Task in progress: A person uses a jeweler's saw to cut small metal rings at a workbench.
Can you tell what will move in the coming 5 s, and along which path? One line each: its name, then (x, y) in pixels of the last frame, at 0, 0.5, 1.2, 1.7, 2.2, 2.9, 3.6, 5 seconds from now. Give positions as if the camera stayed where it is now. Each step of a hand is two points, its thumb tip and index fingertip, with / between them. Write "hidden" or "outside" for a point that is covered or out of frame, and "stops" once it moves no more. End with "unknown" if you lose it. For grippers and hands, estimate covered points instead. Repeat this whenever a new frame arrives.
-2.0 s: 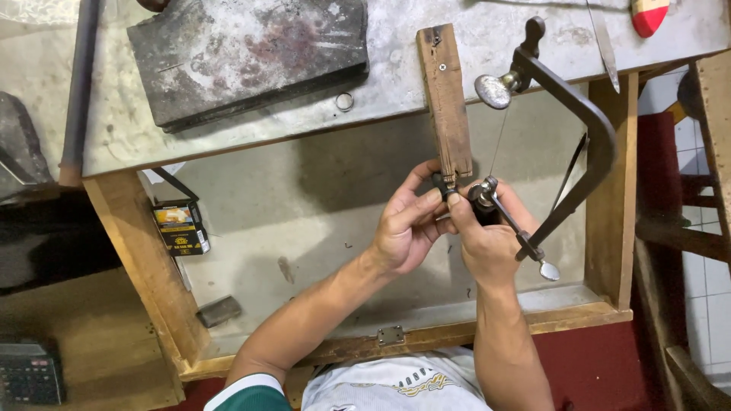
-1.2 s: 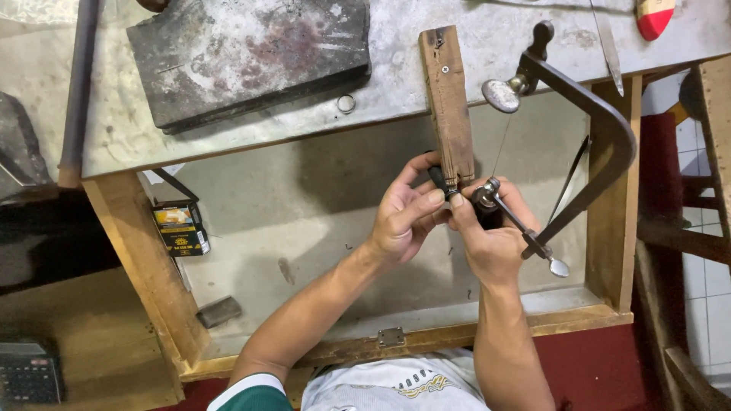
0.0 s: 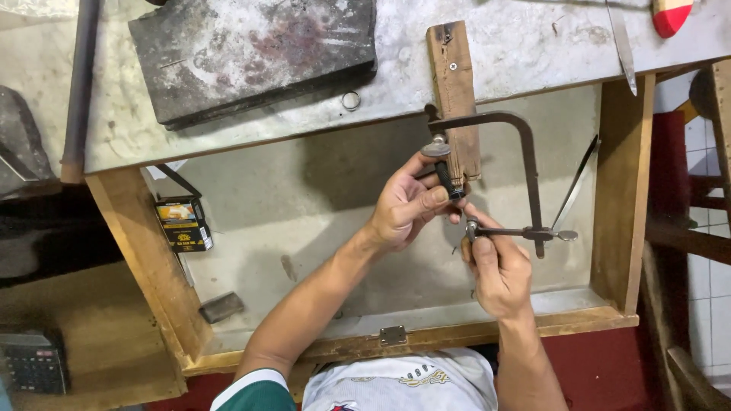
jeweler's saw: (503, 188) (489, 184) (505, 187) (480, 202) (465, 203) (474, 204) (472, 205) (464, 203)
right hand: (482, 238)/(465, 211) (477, 234)/(462, 216) (476, 234)/(452, 229) (458, 245)/(468, 217) (455, 248)/(460, 222) (458, 251)/(461, 223) (458, 250)/(463, 224) (455, 258)/(467, 224)

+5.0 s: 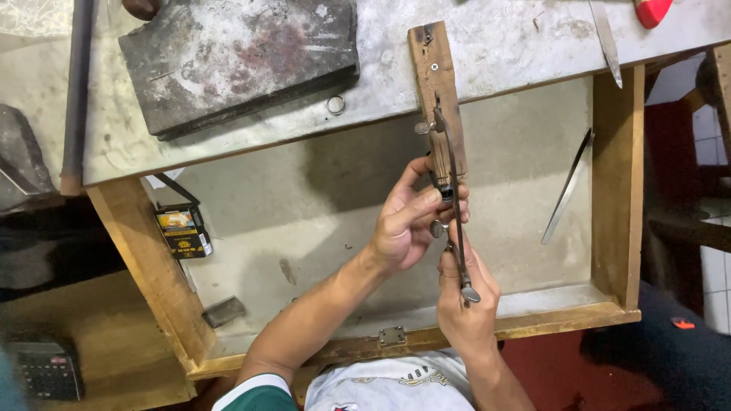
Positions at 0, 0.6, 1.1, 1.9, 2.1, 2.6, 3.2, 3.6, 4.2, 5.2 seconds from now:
jeweler's saw: (455, 203) (458, 203) (457, 203) (458, 202) (457, 202) (458, 213) (461, 230) stops
right hand: (447, 259)/(458, 224) (448, 261)/(457, 226) (449, 262)/(458, 227) (449, 261)/(457, 227) (450, 263)/(457, 228) (452, 271)/(459, 238) (454, 284)/(460, 250) (452, 281)/(459, 242) stops

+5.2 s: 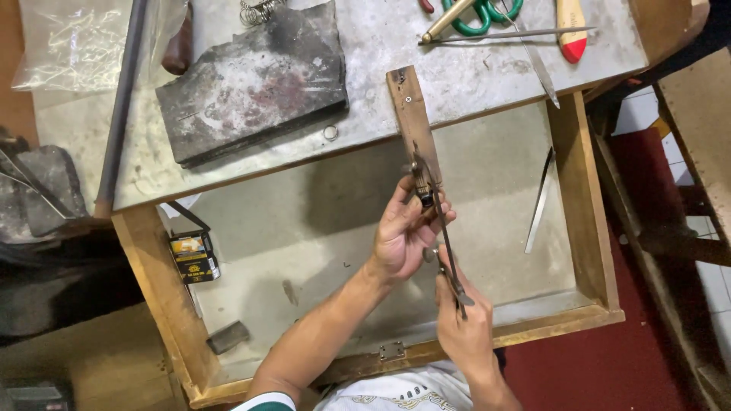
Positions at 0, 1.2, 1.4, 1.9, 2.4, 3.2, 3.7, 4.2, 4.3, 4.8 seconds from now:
jeweler's saw: (444, 232) (441, 227) (438, 210) (441, 235) (440, 222) (457, 232) (474, 240) (477, 258) (480, 258) (492, 254)
small metal ring: (426, 199) (424, 197) (425, 197) (425, 202) (425, 200) (431, 202) (446, 258) (447, 280) (447, 282) (453, 283)
left hand: (419, 203)/(419, 181) (418, 203)/(418, 179) (417, 202)/(417, 180) (417, 204)/(418, 179) (418, 203)/(419, 179) (421, 208)/(420, 176) (438, 266)/(446, 252) (445, 282)/(444, 274) (448, 288)/(445, 280) (449, 293)/(443, 284)
right hand: (438, 281)/(443, 248) (437, 279)/(443, 245) (433, 264)/(438, 230) (437, 281)/(443, 248) (437, 274)/(442, 242) (450, 288)/(453, 254) (462, 294)/(459, 260) (464, 309)/(462, 278) stops

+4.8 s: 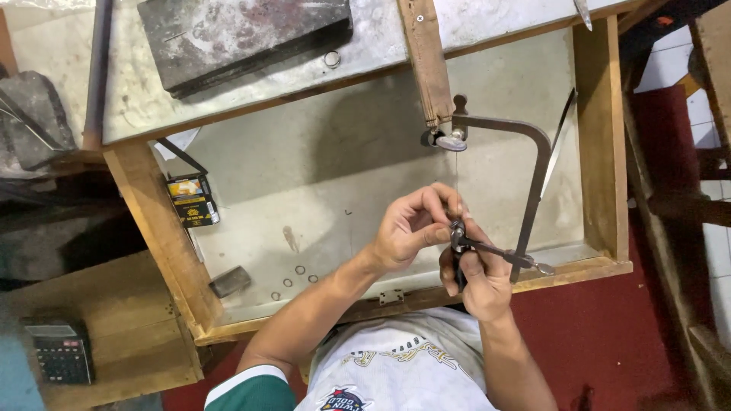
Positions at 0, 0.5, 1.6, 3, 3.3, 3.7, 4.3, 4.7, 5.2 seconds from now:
jeweler's saw: (500, 196) (500, 191) (489, 202) (496, 199) (502, 191) (507, 197) (488, 211) (468, 216) (560, 205)
small metal ring: (458, 223) (456, 218) (460, 208) (461, 216) (463, 214) (460, 219) (454, 225) (449, 231) (421, 186)
left hand: (453, 231)/(447, 224) (446, 225)/(445, 216) (437, 203)/(440, 198) (450, 229)/(454, 215) (451, 222)/(454, 212) (450, 221)/(451, 216) (448, 224)/(447, 223) (447, 232)/(447, 223) (409, 186)/(421, 191)
right hand: (470, 255)/(471, 221) (470, 251)/(470, 217) (479, 244)/(478, 215) (477, 253)/(472, 222) (475, 249)/(474, 215) (473, 253)/(474, 219) (464, 255)/(466, 226) (467, 259)/(460, 232) (570, 255)/(578, 227)

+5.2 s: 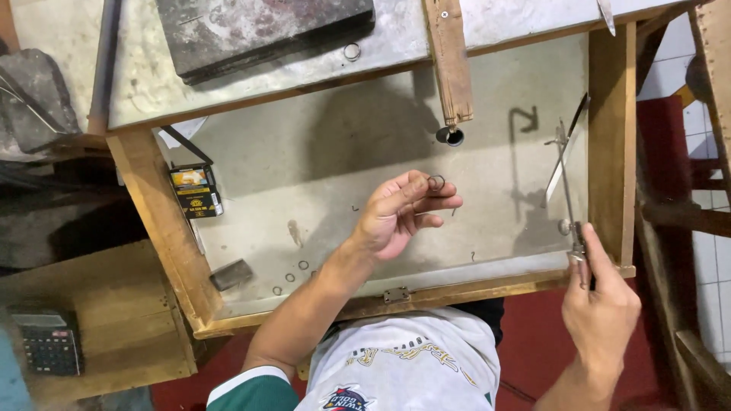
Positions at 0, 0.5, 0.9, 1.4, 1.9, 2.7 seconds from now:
small metal ring: (436, 183) (438, 185) (446, 186) (447, 185) (447, 185) (449, 198)
left hand: (424, 182)/(436, 188) (426, 186)/(438, 188) (434, 184)/(445, 188) (434, 178)/(446, 186) (437, 184)/(448, 186) (442, 195)/(447, 184)
right hand: (578, 257)/(587, 230) (586, 253)/(607, 230) (467, 202)/(470, 187) (459, 185)/(456, 181) (458, 186)/(455, 181) (446, 202)/(455, 198)

